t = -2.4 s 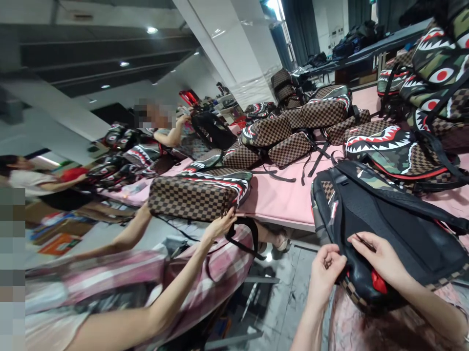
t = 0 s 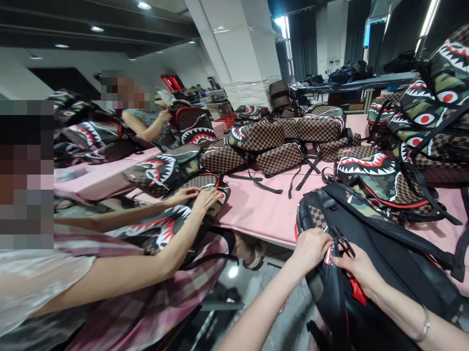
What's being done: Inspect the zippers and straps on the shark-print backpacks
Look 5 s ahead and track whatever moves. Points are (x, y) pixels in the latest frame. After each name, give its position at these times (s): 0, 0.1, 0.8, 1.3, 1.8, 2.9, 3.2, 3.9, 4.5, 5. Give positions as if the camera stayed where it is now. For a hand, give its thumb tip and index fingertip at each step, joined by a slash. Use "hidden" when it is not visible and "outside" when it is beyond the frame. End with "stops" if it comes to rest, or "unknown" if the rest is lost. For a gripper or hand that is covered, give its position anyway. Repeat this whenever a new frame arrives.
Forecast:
shark-print backpack with black padded back: (374, 268) (374, 269) (374, 265) (376, 267) (374, 272) (363, 264) (359, 259) (352, 254) (354, 250) (355, 249)
black thread snips with red ribbon: (344, 245) (345, 245) (345, 245) (347, 245) (352, 244) (338, 225) (333, 221) (327, 231) (331, 219) (339, 225)
left hand: (331, 242)/(334, 244) (333, 243)/(334, 246) (336, 242)/(333, 245) (331, 237)/(329, 241) (335, 236)/(331, 239) (331, 235)/(328, 237) (326, 231)/(324, 234) (318, 227)/(319, 233) (277, 246)/(273, 238) (338, 272)/(315, 239)
right hand: (332, 258)/(337, 250) (332, 257)/(337, 250) (333, 257)/(338, 252) (340, 248)/(340, 251) (349, 250)/(346, 248) (342, 228)/(336, 228) (336, 226)/(333, 224) (330, 240)/(325, 240) (332, 222)/(332, 220) (340, 225)/(340, 223)

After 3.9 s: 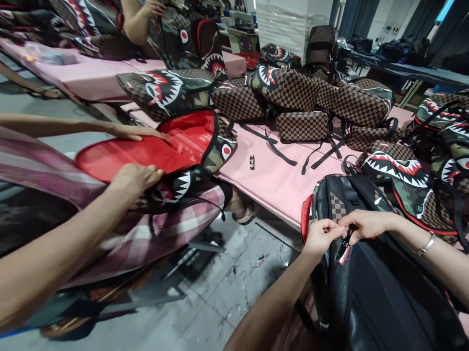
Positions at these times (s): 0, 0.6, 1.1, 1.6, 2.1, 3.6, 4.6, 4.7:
shark-print backpack with black padded back: (375, 268) (379, 265) (381, 265) (376, 260) (374, 258) (371, 260) (378, 265) (383, 270)
black thread snips with red ribbon: (350, 232) (358, 221) (365, 229) (357, 225) (355, 223) (347, 237) (363, 236) (363, 234)
left hand: (349, 228)/(343, 232) (292, 230)/(287, 218) (357, 282)/(333, 235) (340, 273)/(326, 234) (340, 275)/(327, 235) (342, 275)/(330, 235) (346, 264)/(336, 235) (348, 258)/(345, 241)
right hand: (352, 243)/(345, 240) (359, 225)/(357, 222) (367, 231)/(365, 227) (358, 227)/(356, 224) (356, 226)/(355, 224) (350, 237)/(348, 238) (358, 237)/(354, 237) (355, 239)/(355, 246)

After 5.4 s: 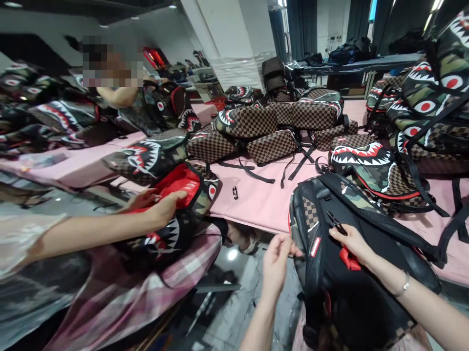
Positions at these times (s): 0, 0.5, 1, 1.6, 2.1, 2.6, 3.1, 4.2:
shark-print backpack with black padded back: (355, 258) (351, 256) (342, 259) (345, 261) (348, 264) (350, 263) (353, 264) (358, 267)
black thread snips with red ribbon: (338, 225) (446, 236) (422, 288) (408, 303) (405, 273) (398, 270) (426, 297) (419, 287)
left hand: (292, 241)/(294, 249) (291, 267)/(298, 269) unknown
right hand: (330, 229)/(337, 239) (433, 233)/(428, 237) (396, 297)/(384, 272) (382, 309)/(372, 284) (405, 281)/(395, 269) (402, 272)/(399, 275) (412, 315)/(411, 309) (428, 293)/(417, 286)

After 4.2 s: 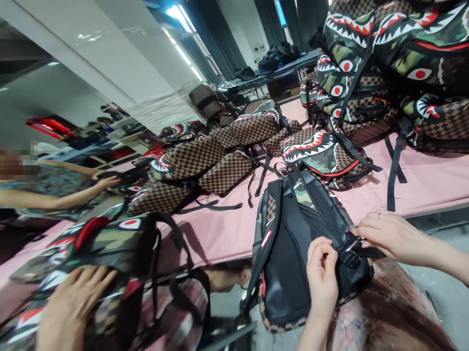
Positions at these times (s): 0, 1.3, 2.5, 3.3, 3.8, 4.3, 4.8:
black thread snips with red ribbon: (358, 240) (360, 232) (350, 238) (352, 268) (349, 231) (345, 234) (351, 231)
left hand: (331, 250)/(336, 258) (327, 249)/(333, 247) (331, 247)/(335, 255) (323, 236)/(323, 244) stops
right hand: (362, 242)/(358, 240) (361, 242)/(350, 234) (355, 236)/(355, 241) (358, 264)/(342, 254) (352, 234)/(346, 229) (347, 237)/(342, 236) (355, 231)/(348, 229)

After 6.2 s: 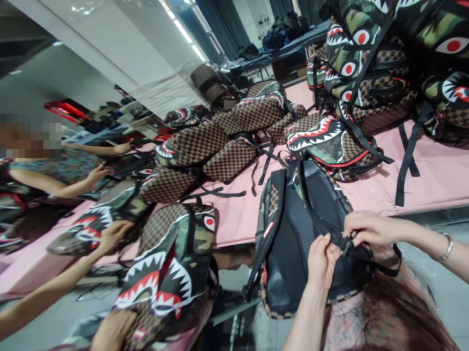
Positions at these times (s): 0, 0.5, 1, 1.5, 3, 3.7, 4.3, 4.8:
black thread snips with red ribbon: (349, 242) (350, 234) (349, 234) (362, 237) (354, 239) (368, 242) (366, 236) (360, 237)
left hand: (331, 235)/(326, 241) (331, 235)/(327, 240) (332, 234)/(329, 241) (323, 229)/(323, 232) (336, 227)/(339, 240) (355, 245)/(350, 245) (352, 240)/(346, 246) (342, 224)/(332, 238)
right hand: (351, 243)/(349, 242) (355, 232)/(349, 231) (352, 234)/(348, 235) (353, 248)/(352, 238) (347, 242)/(349, 243) (369, 245)/(364, 243) (368, 235)/(361, 236) (370, 240)/(363, 236)

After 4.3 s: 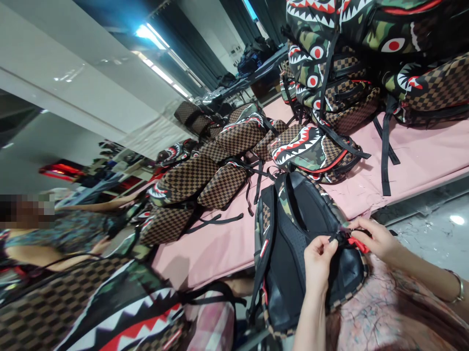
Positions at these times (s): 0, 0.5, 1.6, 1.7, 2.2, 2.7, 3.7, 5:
black thread snips with red ribbon: (350, 234) (346, 236) (342, 232) (342, 232) (361, 238) (374, 225) (356, 261) (357, 246)
left hand: (337, 241)/(334, 248) (325, 228)/(321, 244) (328, 225)/(328, 242) (328, 225)/(327, 241) (331, 230)/(329, 230) (316, 280)/(328, 270) (342, 268)/(349, 271) (337, 266)/(341, 258)
right hand: (352, 233)/(347, 236) (355, 238)/(349, 235) (351, 237)/(345, 232) (351, 234)/(345, 231) (366, 244)/(372, 251) (359, 235)/(370, 240) (357, 264)/(349, 264) (363, 253)/(354, 245)

